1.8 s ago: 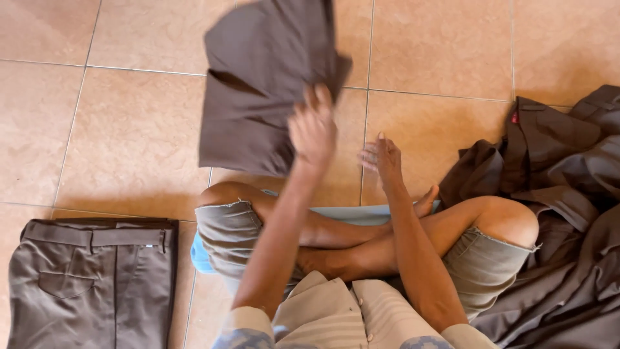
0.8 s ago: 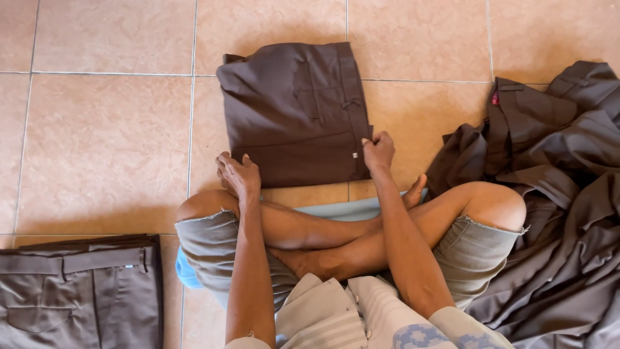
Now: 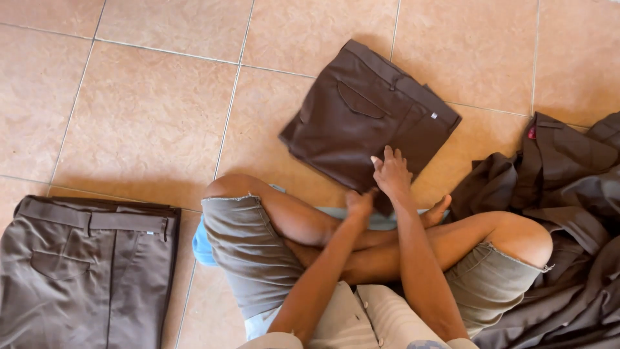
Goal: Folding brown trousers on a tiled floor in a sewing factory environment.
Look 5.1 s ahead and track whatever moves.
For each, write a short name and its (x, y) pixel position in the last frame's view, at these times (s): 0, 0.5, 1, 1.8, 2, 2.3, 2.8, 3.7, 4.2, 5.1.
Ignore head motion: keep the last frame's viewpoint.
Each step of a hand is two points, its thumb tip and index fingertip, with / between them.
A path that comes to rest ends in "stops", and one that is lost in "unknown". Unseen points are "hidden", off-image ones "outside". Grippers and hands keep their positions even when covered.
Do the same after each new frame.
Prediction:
brown trousers: (368, 121) (379, 121) (375, 122) (376, 122) (377, 121) (376, 120) (370, 118) (336, 112) (340, 117) (332, 127)
left hand: (376, 188)/(363, 191) (309, 156)/(297, 149) (302, 153)/(292, 151) (309, 118)/(299, 118) (312, 106)/(308, 103) (308, 135)/(296, 130) (279, 140)/(278, 137) (272, 134)/(247, 113) (324, 142)/(302, 115) (359, 179)/(338, 133)
right hand: (378, 160)/(390, 148) (372, 160)/(397, 145) (369, 160)/(395, 144) (370, 162)/(395, 146) (371, 162)/(395, 146) (370, 162)/(394, 146) (365, 207)/(370, 192) (374, 164)/(376, 162) (396, 164)/(402, 165) (404, 105)/(415, 112)

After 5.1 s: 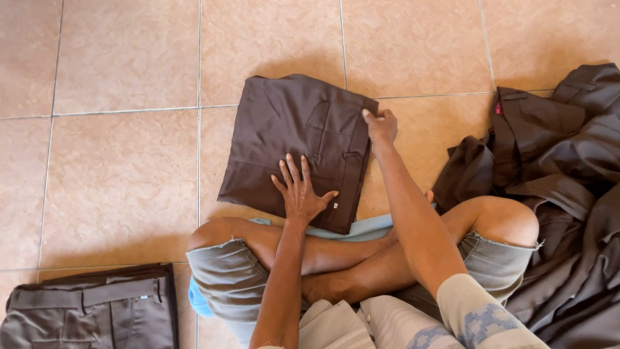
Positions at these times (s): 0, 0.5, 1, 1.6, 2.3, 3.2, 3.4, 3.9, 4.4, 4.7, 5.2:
brown trousers: (298, 150) (302, 153) (300, 151) (318, 144) (321, 143) (323, 138) (324, 139) (318, 143) (225, 196) (38, 325) outside
left hand: (335, 197)/(303, 158) (336, 198)/(306, 159) (334, 196)/(303, 160) (304, 168)/(267, 149) (290, 164)/(261, 150) (275, 162)/(253, 163) (276, 162)/(252, 162) (265, 162)/(249, 152) (172, 216)/(156, 208) outside outside
right hand: (365, 112)/(377, 116) (365, 127)/(372, 111) (359, 168)/(372, 163) (346, 159)/(365, 137) (368, 155)/(393, 138) (374, 150)/(395, 149) (374, 152)/(395, 149) (369, 147)/(378, 142) (293, 144)/(296, 133) (164, 203)/(158, 189) outside

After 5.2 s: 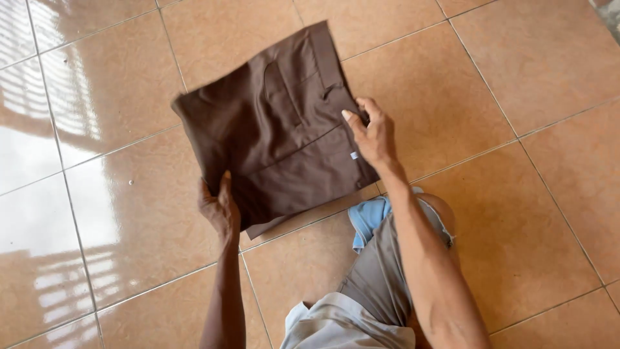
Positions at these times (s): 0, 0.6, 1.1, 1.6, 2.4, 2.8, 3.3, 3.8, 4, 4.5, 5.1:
brown trousers: (276, 136) (282, 109) (286, 112) (429, 178) stops
left hand: (231, 168)/(227, 171) (264, 155)/(227, 148) (263, 157)/(228, 150) (394, 163)/(360, 133) outside outside outside outside outside outside outside
right hand: (347, 115)/(354, 103) (336, 135)/(346, 113) (336, 139)/(345, 117) (504, 201)/(553, 191) outside outside outside outside outside outside outside

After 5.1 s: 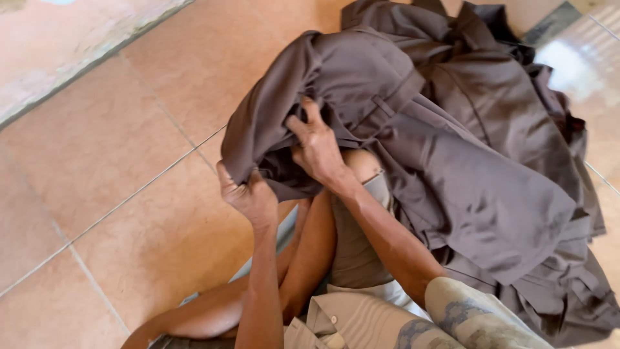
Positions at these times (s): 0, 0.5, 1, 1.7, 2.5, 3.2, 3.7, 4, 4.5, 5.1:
brown trousers: (373, 116) (241, 177) (226, 189) (170, 212) (192, 193) (167, 222) (199, 185) (203, 198) (204, 220) (200, 225)
left hand: (255, 171)/(246, 160) (173, 249)/(148, 261) (167, 245)/(156, 261) (110, 208)/(82, 206) (205, 262)/(202, 253) (130, 230)/(132, 227) (217, 213)/(197, 200) (223, 231)/(213, 233) (226, 218)/(193, 211) (227, 220)/(185, 216)
right hand: (296, 139)/(282, 126) (217, 215)/(184, 192) (251, 183)/(249, 143) (185, 253)/(203, 261) (261, 174)/(251, 165) (231, 208)/(236, 208) (246, 164)/(245, 134) (250, 225)/(243, 209) (231, 179)/(240, 171) (234, 178)/(227, 162)

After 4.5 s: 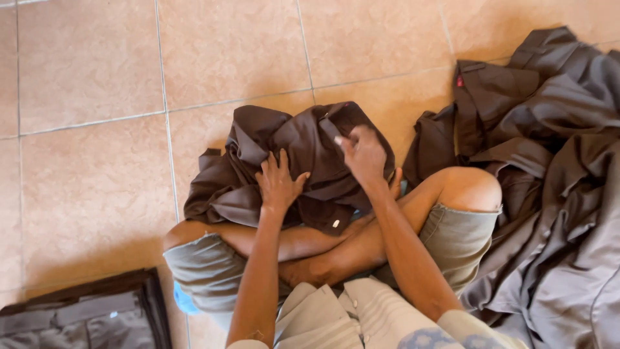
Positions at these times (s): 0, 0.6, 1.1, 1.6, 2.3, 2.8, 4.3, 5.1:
brown trousers: (291, 165) (289, 168) (282, 170) (280, 169) (287, 153) (284, 156) (290, 158) (288, 152)
left hand: (308, 174)/(283, 151) (313, 177)/(281, 152) (331, 154)/(329, 139) (240, 109)/(241, 111) (235, 91)/(239, 92) (327, 158)/(329, 146) (335, 147)/(342, 137) (298, 116)/(285, 113)
right hand: (338, 143)/(348, 141) (345, 145)/(346, 127) (341, 154)/(332, 141) (337, 151)/(344, 133) (332, 219)/(344, 210) (363, 140)/(356, 146) (360, 162)/(353, 151) (244, 212)/(226, 200)

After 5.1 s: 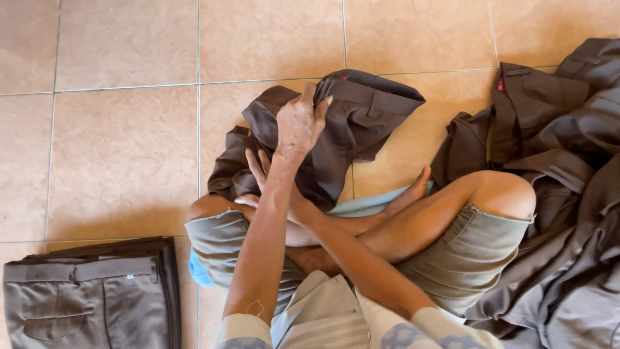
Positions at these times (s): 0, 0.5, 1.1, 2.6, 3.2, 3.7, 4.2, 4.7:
brown trousers: (315, 136) (306, 97) (312, 108) (314, 106) (316, 108) (314, 109) (311, 102) (311, 102)
left hand: (328, 100)/(315, 96) (235, 74)/(220, 72) (184, 142)/(169, 152) (172, 154)/(167, 161) stops
right hand: (265, 192)/(248, 179) (365, 148)/(363, 154) (396, 147)/(399, 151) (389, 137)/(389, 134) (362, 157)/(364, 139) (310, 174)/(310, 163) (346, 147)/(345, 139) (364, 131)/(362, 129)

